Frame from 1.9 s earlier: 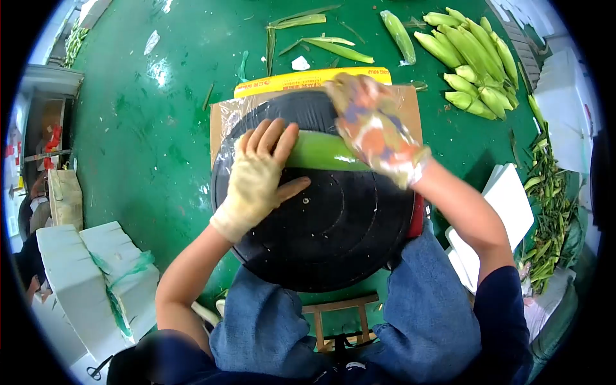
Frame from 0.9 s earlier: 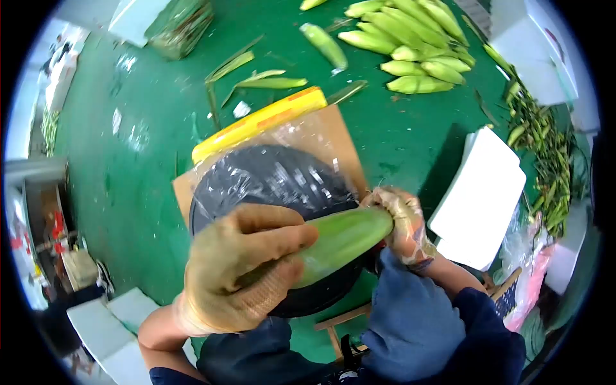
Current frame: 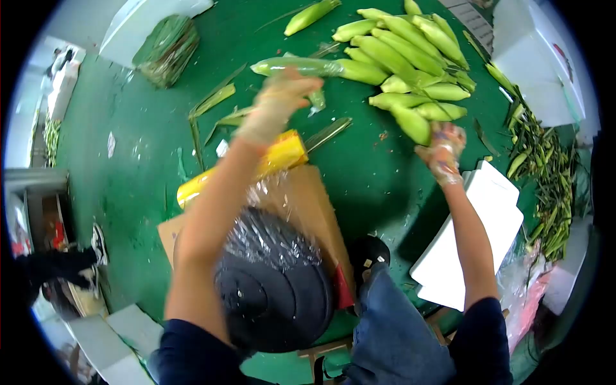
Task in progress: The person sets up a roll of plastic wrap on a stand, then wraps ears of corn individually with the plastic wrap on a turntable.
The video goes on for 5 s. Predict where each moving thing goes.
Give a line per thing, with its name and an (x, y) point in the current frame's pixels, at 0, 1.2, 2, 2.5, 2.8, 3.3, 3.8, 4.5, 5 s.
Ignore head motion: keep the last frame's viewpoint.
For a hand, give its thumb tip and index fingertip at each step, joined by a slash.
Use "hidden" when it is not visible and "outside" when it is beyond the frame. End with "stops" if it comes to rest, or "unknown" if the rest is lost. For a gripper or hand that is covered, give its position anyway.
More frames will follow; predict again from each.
ear of corn in green husk: (294, 67) (275, 111) stops
ear of corn in green husk: (411, 123) (202, 274) (215, 237) (222, 256) (244, 276) (196, 255) (205, 266) (243, 311) (228, 253)
ear of corn in green husk: (441, 112) (448, 177) stops
left hand: (308, 86)/(306, 72) (153, 275)/(160, 271) (201, 269)/(173, 248) (206, 285)/(179, 264) (221, 304)/(203, 280) (184, 294)/(158, 268) (182, 297)/(167, 267) (225, 326)/(219, 301) (223, 273)/(192, 249)
right hand: (419, 150)/(432, 128) (232, 284)/(208, 255) (294, 236)/(289, 231) (293, 259)/(285, 250) (298, 289)/(306, 243) (284, 270)/(281, 264) (271, 261)/(273, 250) (281, 295)/(279, 287) (203, 242)/(188, 219)

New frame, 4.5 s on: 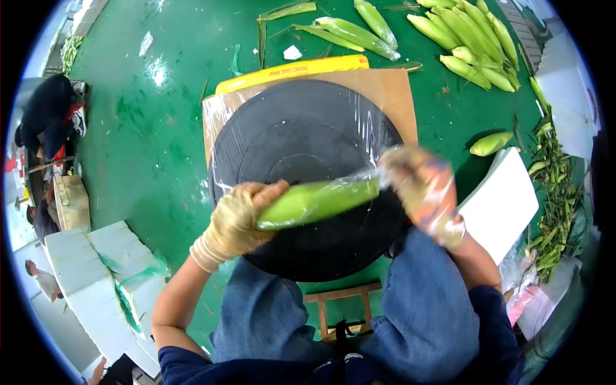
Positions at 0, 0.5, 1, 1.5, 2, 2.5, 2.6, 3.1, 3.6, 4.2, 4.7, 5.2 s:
ear of corn in green husk: (310, 203) (304, 133) (335, 261) (370, 91) (369, 9) (347, 10) stops
ear of corn in green husk: (491, 143) (491, 143) (491, 143) (491, 143) (492, 144) (467, 87) (391, 42) (259, 125) (297, 118) (309, 131) (349, 232) (356, 151)
left hand: (272, 226)/(285, 183) (290, 154)/(274, 108) (325, 259)/(324, 280) (435, 78)/(417, 28) outside/(378, 10) (260, 78)/(236, 73) (257, 137)/(222, 122) (185, 114)/(204, 117) (269, 146)/(258, 111) (294, 141)/(270, 101) (336, 256)/(331, 246) (321, 188)/(277, 179)
right hand: (387, 171)/(386, 162) (284, 108)/(274, 79) (287, 169)/(273, 128) (442, 102)/(432, 94) (482, 142)/(482, 128) (455, 102)/(461, 80) (396, 86)/(403, 45) (297, 143)/(267, 101) (383, 122)/(389, 114) (324, 85)/(315, 54) (314, 162)/(290, 119) (386, 109)/(364, 96)

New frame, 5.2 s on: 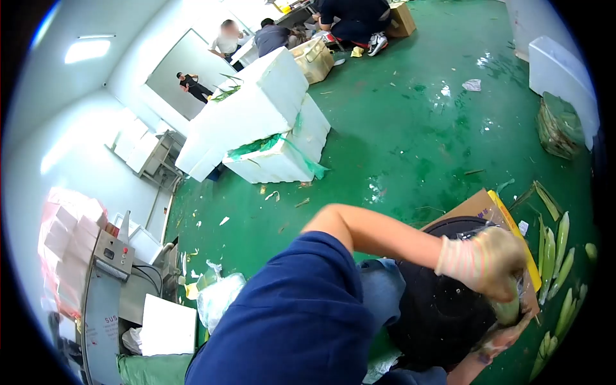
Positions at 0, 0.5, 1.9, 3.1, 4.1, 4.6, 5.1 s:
ear of corn in green husk: (505, 303) (553, 314) hidden (569, 253) stops
ear of corn in green husk: hidden hidden hidden (527, 231) (466, 298) (495, 277) (464, 305)
left hand: (507, 294)/(503, 275) (535, 334)/(549, 333) unknown
right hand: (522, 307)/(522, 292) (543, 300)/(547, 285) (561, 303)/(573, 273) (516, 261)/(536, 243) (461, 315)/(485, 304) (478, 264)/(487, 246) (489, 301)/(483, 293)

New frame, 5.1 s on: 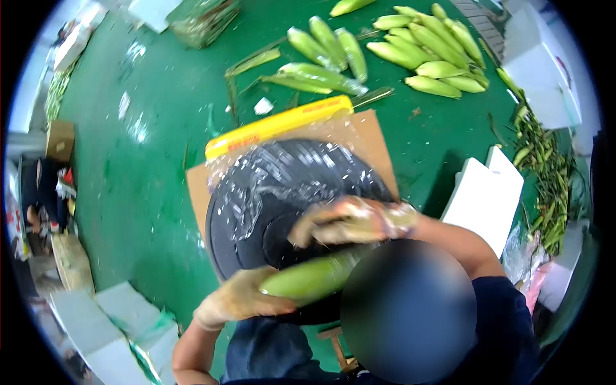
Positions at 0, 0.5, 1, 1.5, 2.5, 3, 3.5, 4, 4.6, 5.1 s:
ear of corn in green husk: (310, 277) (359, 24) (332, 28) (326, 42) stops
ear of corn in green husk: (432, 87) (432, 87) (427, 94) (258, 158) (311, 233) (290, 229) (338, 232) (327, 254) (421, 118) (280, 47)
left hand: (291, 310)/(287, 285) (414, 41)/(397, 27) (308, 39)/(299, 39) (236, 214)/(226, 222) (288, 258)/(276, 227) (281, 252)/(259, 217) (334, 259)/(314, 269) (304, 303)/(295, 288) (382, 146)/(375, 100) (291, 30)/(289, 36)
right hand: (317, 242)/(303, 242) (375, 77)/(373, 73) (437, 111)/(444, 96) (290, 173)/(268, 138) (371, 226)/(368, 199) (302, 212)/(298, 168) (285, 219)/(254, 195) (349, 203)/(330, 179) (333, 148)/(323, 134) (434, 72)/(431, 59)

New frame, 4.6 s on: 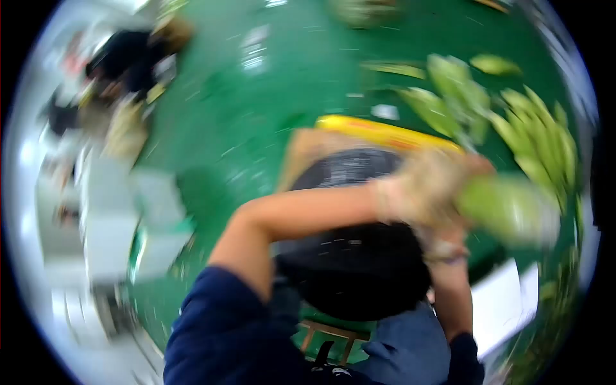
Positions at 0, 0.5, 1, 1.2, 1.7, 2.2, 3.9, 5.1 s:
ear of corn in green husk: (501, 207) (422, 72) (426, 79) stops
ear of corn in green husk: hidden (532, 170) (531, 165) (396, 148) (361, 178) (388, 211) (505, 129) (500, 91)
ear of corn in green husk: (543, 196) (543, 196) (543, 196) (543, 196) (543, 196) (543, 196) (543, 196) (365, 177)
left hand: (467, 211)/(483, 178) (441, 64)/(436, 69) (313, 171)/(305, 157) (332, 205)/(317, 174) (348, 179)/(345, 157) (354, 224)/(363, 191) (524, 155)/(515, 140) (299, 169)/(298, 183)
right hand: (430, 187)/(428, 171) (530, 171)/(534, 158) (523, 160)/(527, 142) (408, 169)/(408, 126) (363, 201)/(366, 161) (454, 215)/(455, 212) (518, 228)/(516, 231) (390, 208)/(388, 170)

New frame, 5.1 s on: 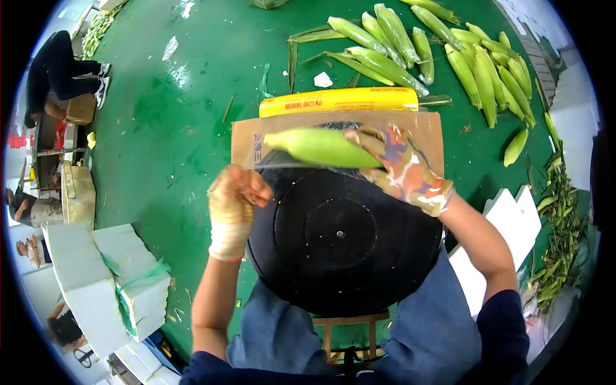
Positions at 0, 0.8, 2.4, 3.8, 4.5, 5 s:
ear of corn in green husk: (325, 148) (359, 241) (464, 38) (432, 64) stops
ear of corn in green husk: (463, 75) (463, 75) (463, 75) (330, 139) (356, 136) (357, 249)
left hand: (243, 166)/(248, 183) (330, 253)/(339, 210) (467, 37)/(452, 35) (270, 191)/(253, 194) (336, 174)/(325, 120) (315, 277)/(333, 231)
right hand: (364, 175)/(348, 133) (390, 228)/(399, 203) (475, 94)/(487, 92) (365, 168)/(352, 123) (377, 178)/(383, 137) (404, 241)/(407, 220)

